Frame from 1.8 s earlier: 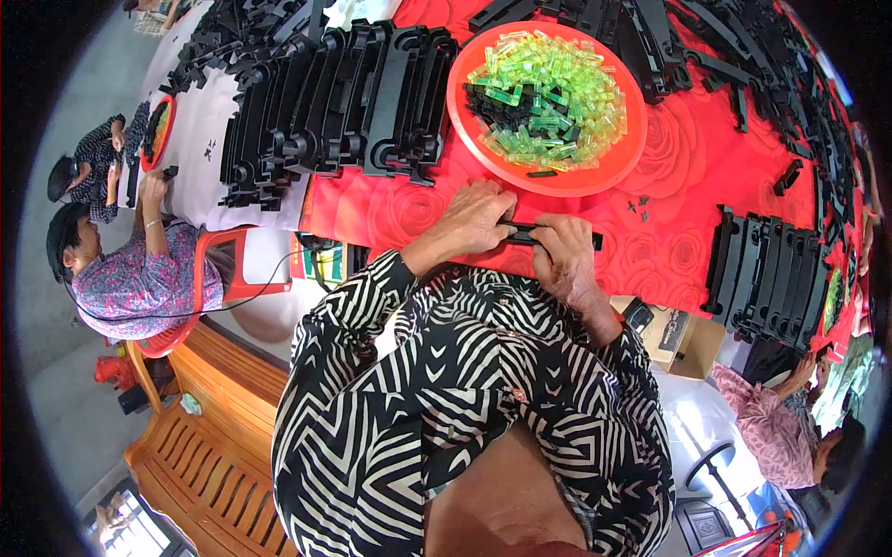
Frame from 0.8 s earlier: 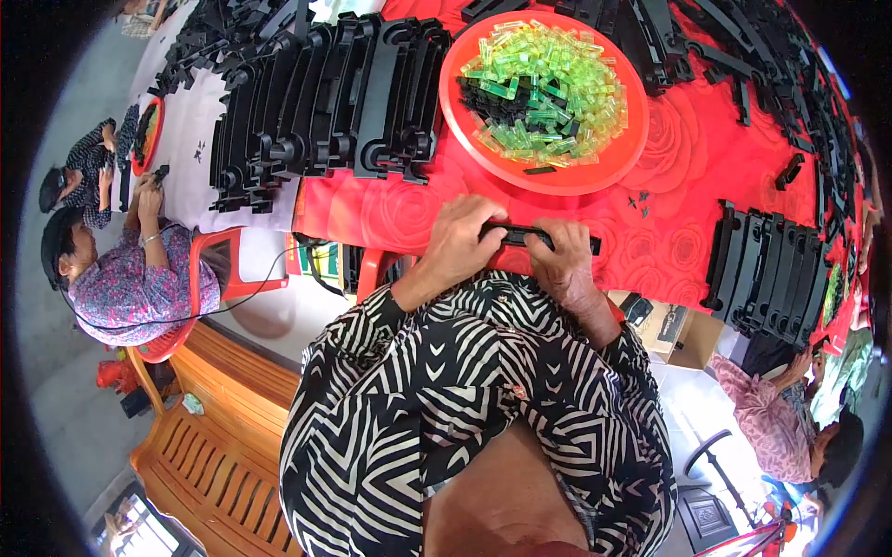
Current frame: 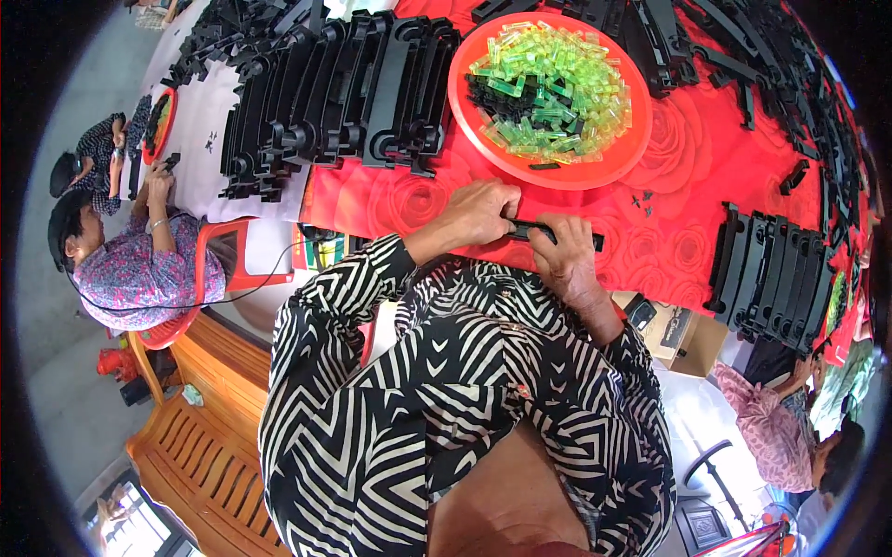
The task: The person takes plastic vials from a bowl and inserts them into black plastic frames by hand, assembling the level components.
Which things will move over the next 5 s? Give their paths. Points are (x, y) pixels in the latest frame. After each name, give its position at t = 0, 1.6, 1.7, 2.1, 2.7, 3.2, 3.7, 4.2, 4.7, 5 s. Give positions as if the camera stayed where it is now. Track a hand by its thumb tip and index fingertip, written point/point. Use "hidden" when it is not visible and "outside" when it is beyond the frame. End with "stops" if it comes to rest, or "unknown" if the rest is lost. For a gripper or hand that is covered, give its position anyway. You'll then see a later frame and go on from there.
black plastic level frame: (528, 230) (528, 230) (527, 229) (532, 222) (548, 231) stops
left hand: (509, 231)/(502, 217) (503, 227)/(503, 215) (503, 226)/(503, 216) (522, 224)/(522, 206) (529, 230)/(519, 217) (536, 236)/(519, 217) stops
right hand: (536, 249)/(533, 234) (532, 247)/(536, 240) (532, 247)/(536, 239) (536, 243)/(536, 233) (566, 237)/(572, 224) (556, 235)/(573, 226) (555, 236)/(572, 227) (553, 229)/(567, 223) (551, 237)/(570, 225) (555, 237)/(570, 226)

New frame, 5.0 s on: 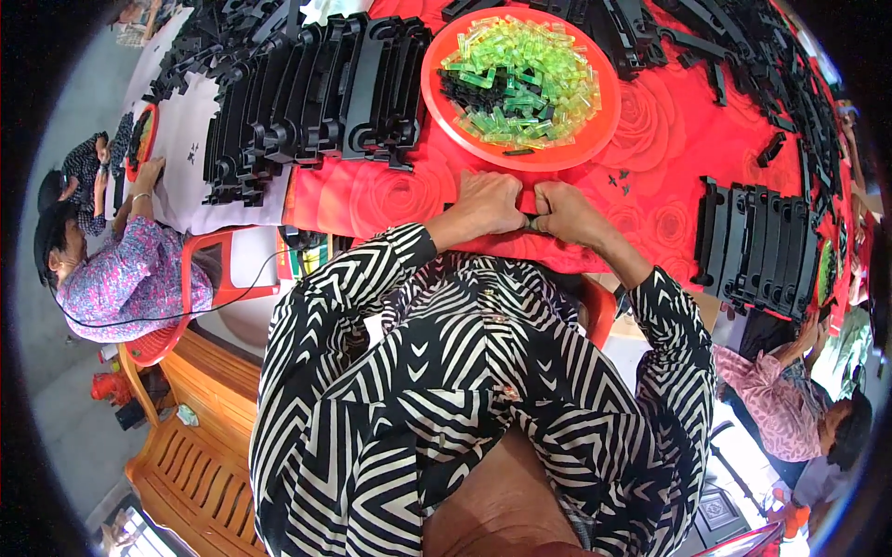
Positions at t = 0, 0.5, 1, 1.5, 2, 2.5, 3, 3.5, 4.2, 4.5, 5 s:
black plastic level frame: (530, 221) (529, 220) (530, 214) (516, 211) (514, 210) (516, 216) (511, 220) (512, 219) (510, 222) (509, 228) (303, 131)
left hand: (517, 221)/(502, 206) (518, 216)/(503, 205) (511, 217)/(502, 212) (505, 229)/(488, 201) (507, 230)/(494, 204) (497, 237)/(494, 205) (501, 239)/(489, 218) (501, 241)/(495, 219) (485, 234)/(486, 196) (475, 236)/(476, 211) (371, 177)/(335, 155)
right hand: (535, 224)/(549, 212) (544, 218)/(556, 208) (575, 215)/(571, 202) (554, 221)/(548, 200) (543, 230)/(545, 199) (544, 236)/(544, 217) (526, 234)/(532, 218) (527, 231)/(530, 219) (538, 232)/(546, 215) (558, 220)/(559, 211) (590, 209)/(590, 205)

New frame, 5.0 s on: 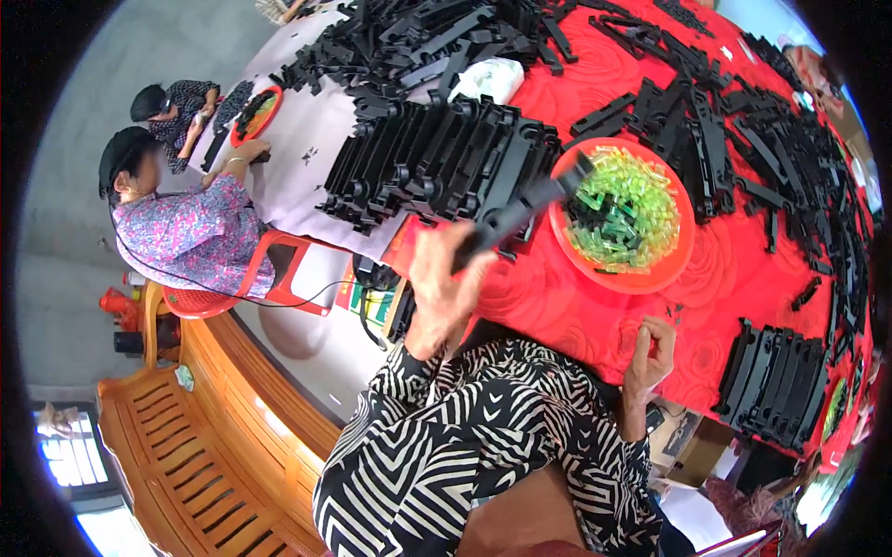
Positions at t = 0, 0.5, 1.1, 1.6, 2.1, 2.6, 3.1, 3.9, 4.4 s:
black plastic level frame: (513, 216) (395, 144) (455, 132) stops
black plastic level frame: (709, 139) (709, 139) (709, 139) (709, 139) (720, 143) (718, 161) (643, 308) (595, 305) (592, 305)
left hand: (490, 256)/(470, 226) (391, 169)/(377, 158) (380, 162)/(367, 159) (545, 286)/(544, 286) (567, 323)/(559, 323) (568, 326)/(560, 322) (541, 306)/(525, 266) (549, 308)/(550, 285) (548, 307)/(549, 284)
right hand: (645, 330)/(646, 327) (620, 337)/(619, 335) (614, 334)/(615, 333) (672, 302)/(672, 300) (699, 213)/(716, 211) (710, 236)/(712, 236) (638, 355)/(644, 333) (646, 276)/(647, 272) (625, 257)/(632, 251)

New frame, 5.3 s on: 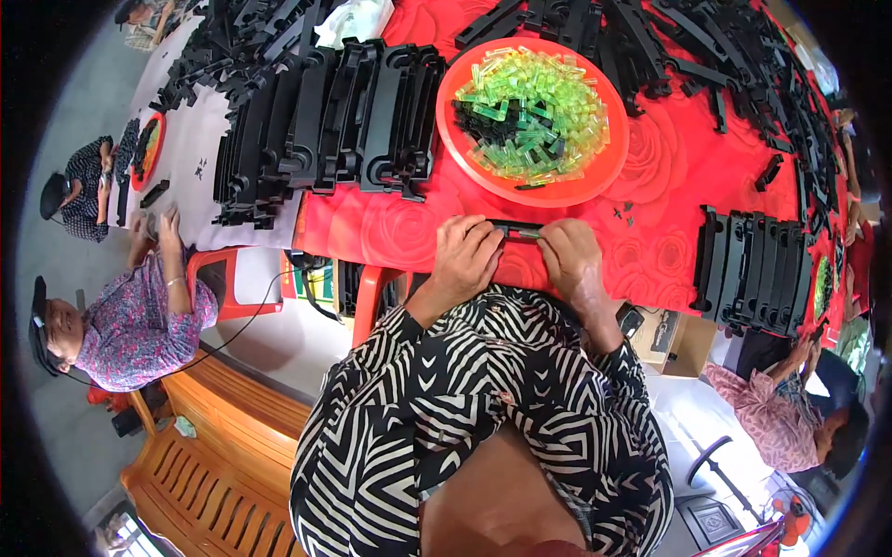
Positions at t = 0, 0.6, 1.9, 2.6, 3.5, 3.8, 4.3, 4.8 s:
left hand: (496, 251)/(500, 232) (501, 250)/(504, 230) (511, 251)/(513, 230) (510, 245)/(511, 228) (516, 251)/(518, 236) stops

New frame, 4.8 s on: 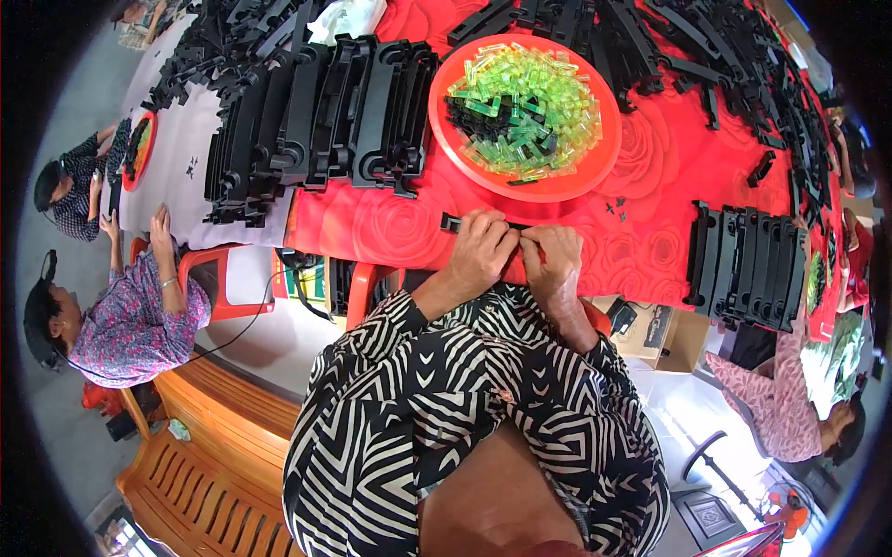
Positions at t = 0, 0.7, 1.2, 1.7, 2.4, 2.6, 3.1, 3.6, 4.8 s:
black plastic level frame: (514, 230) (514, 233) (513, 232) (514, 234) (512, 236) (512, 234) (504, 237) (510, 252) (513, 253)
left hand: (510, 250)/(514, 229) (505, 248)/(507, 233) (505, 249)/(506, 232) (506, 248)/(506, 232) (498, 245)/(500, 226) (493, 244)/(498, 228) (488, 244)/(477, 216) (506, 276)/(505, 263) (513, 289)/(508, 271)
right hand: (525, 239)/(526, 235) (528, 238)/(530, 233) (522, 240)/(530, 229) (528, 240)/(528, 233) (524, 253)/(523, 241) (523, 251)/(523, 240) (528, 253)/(525, 238) (546, 259)/(554, 229) (516, 257)/(528, 233)

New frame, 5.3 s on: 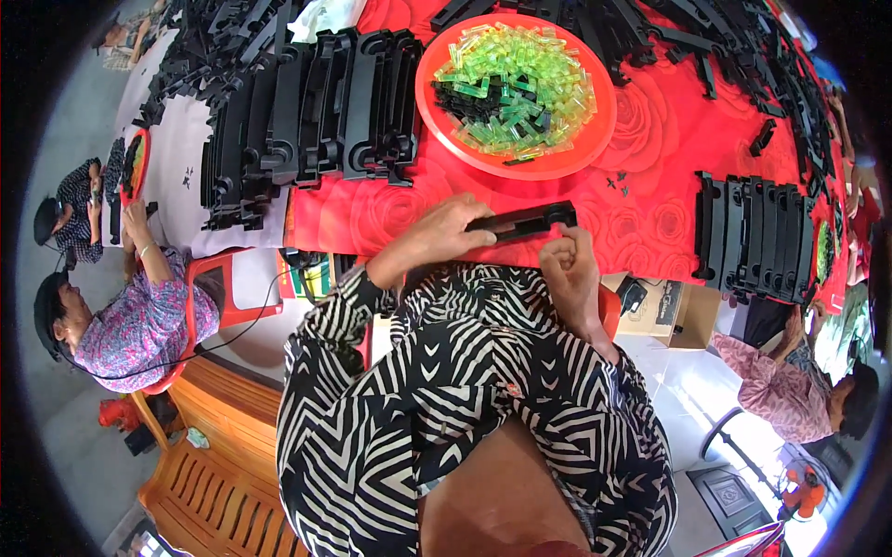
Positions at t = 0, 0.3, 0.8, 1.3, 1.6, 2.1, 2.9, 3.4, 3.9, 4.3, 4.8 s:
black plastic level frame: (507, 226) (501, 214) (494, 212) (495, 213) (494, 214) (495, 216) (497, 217) (496, 215) (504, 217) (506, 210) (501, 210)
yellow-green plastic vial: (510, 228) (507, 224) (501, 217) (496, 219) (497, 221) (497, 220) (497, 219) (500, 219) (503, 218) (502, 212) (500, 211)
left hand: (492, 241)/(492, 220) (502, 221)/(496, 188) (482, 226)/(484, 212) (479, 223)/(480, 214) (476, 225)/(479, 215) (477, 228)/(481, 220) (478, 228)/(485, 217) (476, 229)/(485, 216) (485, 224)/(483, 205) (485, 218)/(476, 197) (482, 219)/(475, 199)
right hand: (540, 254)/(556, 229) (535, 246)/(546, 212) (510, 237)/(507, 201) (505, 228)/(500, 199) (505, 231)/(504, 205) (505, 243)/(497, 209) (505, 234)/(502, 208) (504, 239)/(498, 214) (533, 230)/(527, 219) (558, 167)/(555, 155) (484, 116)/(493, 105)

